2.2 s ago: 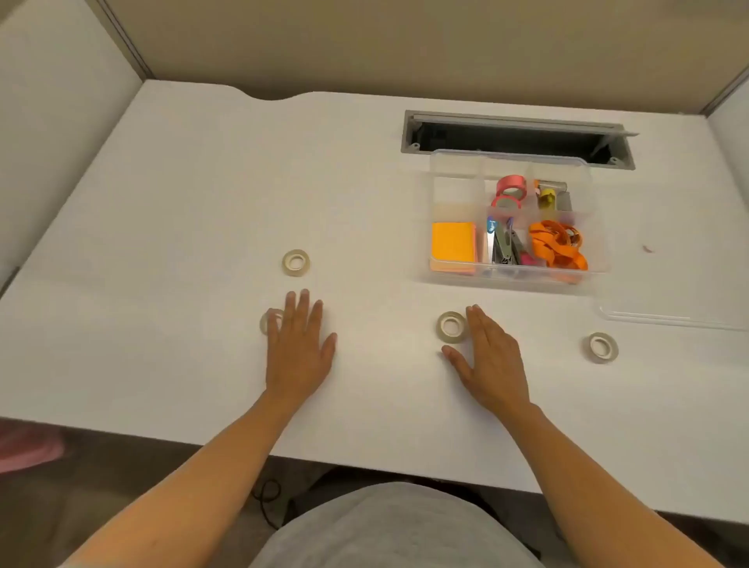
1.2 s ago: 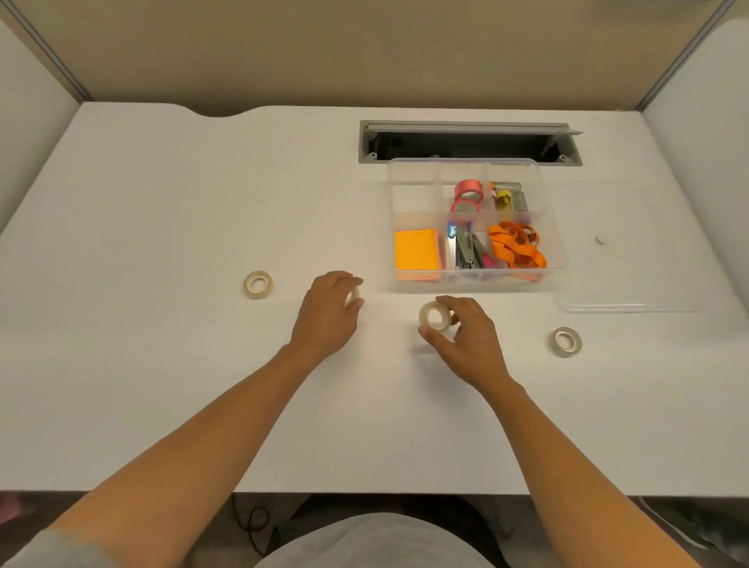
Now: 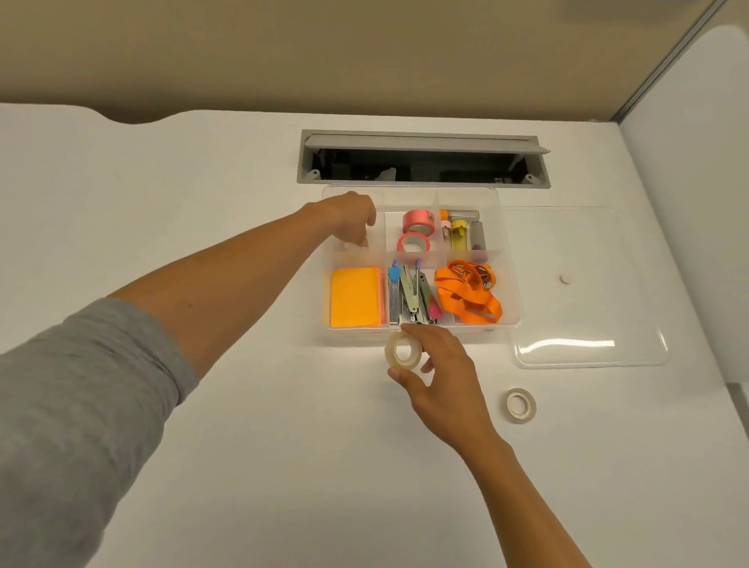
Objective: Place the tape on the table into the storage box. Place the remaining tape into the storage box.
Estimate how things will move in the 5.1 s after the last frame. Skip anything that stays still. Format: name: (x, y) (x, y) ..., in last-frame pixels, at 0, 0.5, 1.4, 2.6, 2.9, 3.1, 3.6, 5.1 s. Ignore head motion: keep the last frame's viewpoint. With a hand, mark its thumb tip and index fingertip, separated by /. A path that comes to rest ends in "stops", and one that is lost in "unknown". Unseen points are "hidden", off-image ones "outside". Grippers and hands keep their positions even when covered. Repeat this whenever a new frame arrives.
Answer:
clear tape roll: (404, 350) (389, 257) hidden hidden (353, 245) stops
clear tape roll: (166, 338) (166, 338) (166, 338) (166, 338) (166, 338) (166, 338) (166, 338) (296, 255)
clear tape roll: (518, 405) (518, 405) (518, 405) (518, 405) hidden hidden hidden (414, 321)
left hand: (368, 239)/(372, 218) (288, 290)/(297, 272) (300, 302)/(299, 281) (300, 302)/(299, 280) (301, 303)/(300, 281) (300, 306)/(300, 288) (244, 346)/(236, 322) (324, 259)/(308, 247)
right hand: (389, 369)/(403, 324) (381, 273)/(379, 235) (340, 246)/(346, 224) (341, 239)/(354, 228) (361, 218)/(365, 206) (384, 246)/(396, 222) (482, 395)/(515, 374) (399, 328)/(407, 317)

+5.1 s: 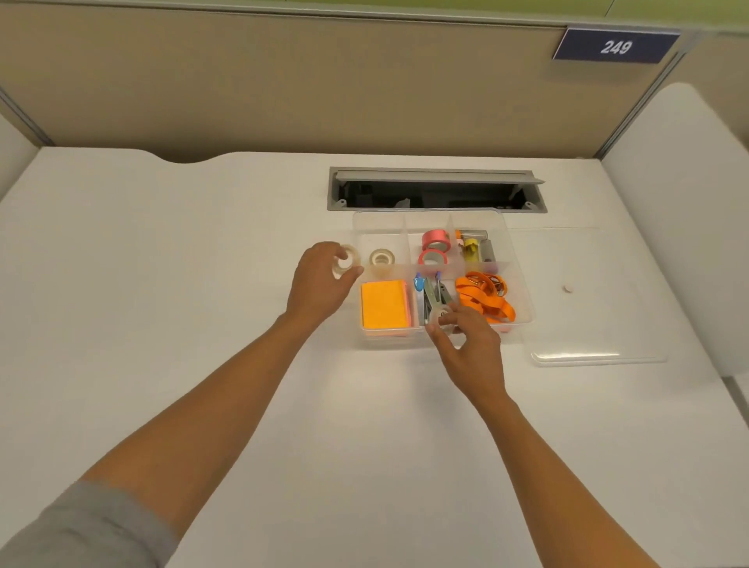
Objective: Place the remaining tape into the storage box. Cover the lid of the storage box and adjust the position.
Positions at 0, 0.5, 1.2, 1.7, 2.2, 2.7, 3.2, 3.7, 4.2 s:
clear tape roll: (345, 259) (392, 223) (377, 227) (377, 227) hidden hidden hidden hidden hidden
clear tape roll: (442, 317) (456, 294) (429, 281) (396, 230) (377, 235) stops
left hand: (362, 267)/(347, 258) (385, 236)/(378, 227) (362, 228)/(362, 222) (337, 278)/(336, 262) (339, 277)/(337, 260) (340, 276)/(337, 260) (338, 277)/(337, 261) (347, 277)/(349, 269) (371, 299)/(358, 281)
right hand: (430, 323)/(436, 315) (450, 312)/(454, 302) (426, 297)/(428, 289) (402, 243)/(399, 233) (383, 243)/(380, 236) (385, 250)/(383, 238) (429, 225)/(429, 217) (585, 358)/(582, 356) (580, 367)/(576, 369)

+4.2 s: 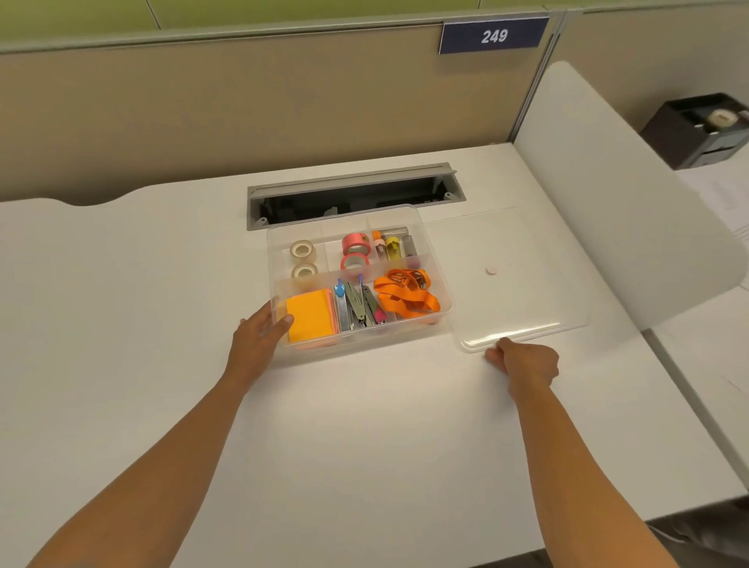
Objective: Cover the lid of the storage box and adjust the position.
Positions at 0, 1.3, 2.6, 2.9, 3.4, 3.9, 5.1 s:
clear plastic lid: (501, 275) (377, 242) (359, 273) (358, 273) (356, 275) (358, 275) (358, 281)
left hand: (287, 312)/(277, 297) (188, 250)/(257, 262) (272, 315)/(283, 320) (277, 310)/(273, 305) (276, 309)/(267, 290) (281, 280)/(266, 269) (291, 245)/(273, 228)
right hand: (503, 345)/(499, 347) (492, 250)/(488, 234) (435, 267)/(440, 250) (437, 268)/(433, 254) (432, 266)/(428, 253) (436, 266)/(431, 252) (403, 242)/(413, 221)

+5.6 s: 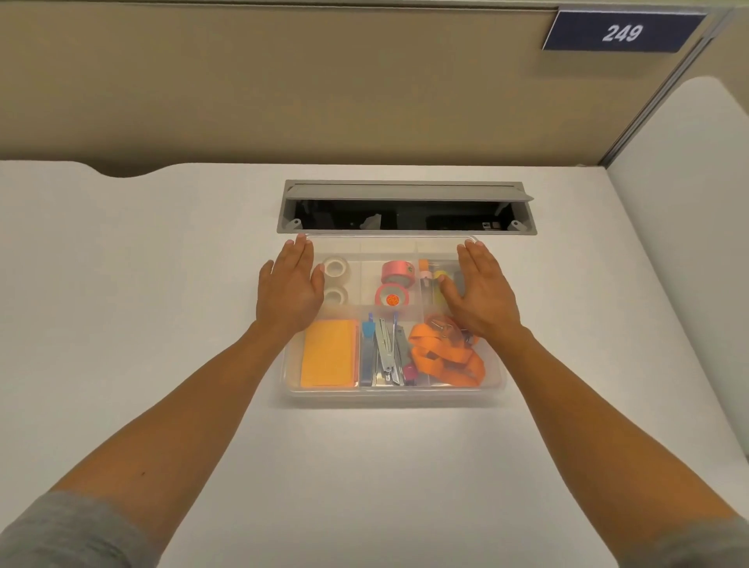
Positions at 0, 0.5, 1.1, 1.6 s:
left hand: (319, 266)/(306, 242) (316, 268)/(310, 253) (275, 339)/(282, 333) (278, 337)/(286, 330)
right hand: (443, 274)/(464, 244) (485, 306)/(497, 293) (497, 325)/(487, 349) (496, 325)/(488, 347)

